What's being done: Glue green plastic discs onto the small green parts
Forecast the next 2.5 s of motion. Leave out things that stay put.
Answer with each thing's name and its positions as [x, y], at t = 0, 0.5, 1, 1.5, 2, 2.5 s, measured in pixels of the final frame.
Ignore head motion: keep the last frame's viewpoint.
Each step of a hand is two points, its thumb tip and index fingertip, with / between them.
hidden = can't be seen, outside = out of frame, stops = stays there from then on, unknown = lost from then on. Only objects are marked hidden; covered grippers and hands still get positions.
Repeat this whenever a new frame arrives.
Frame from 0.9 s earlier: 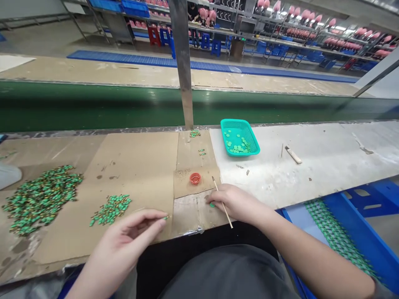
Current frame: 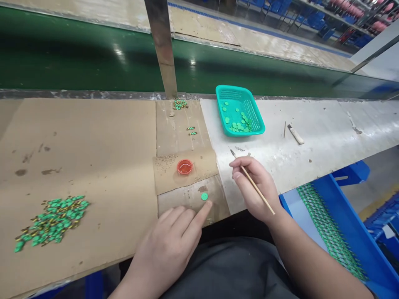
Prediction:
thin wooden glue brush: [252, 183] [224, 153] [211, 153] [209, 152] [210, 152] [241, 206]
right hand: [236, 170]/[230, 169] [196, 162]/[196, 168] [183, 162]/[189, 174] [183, 161]/[190, 173] [183, 160]/[189, 171] [215, 200]/[208, 202]

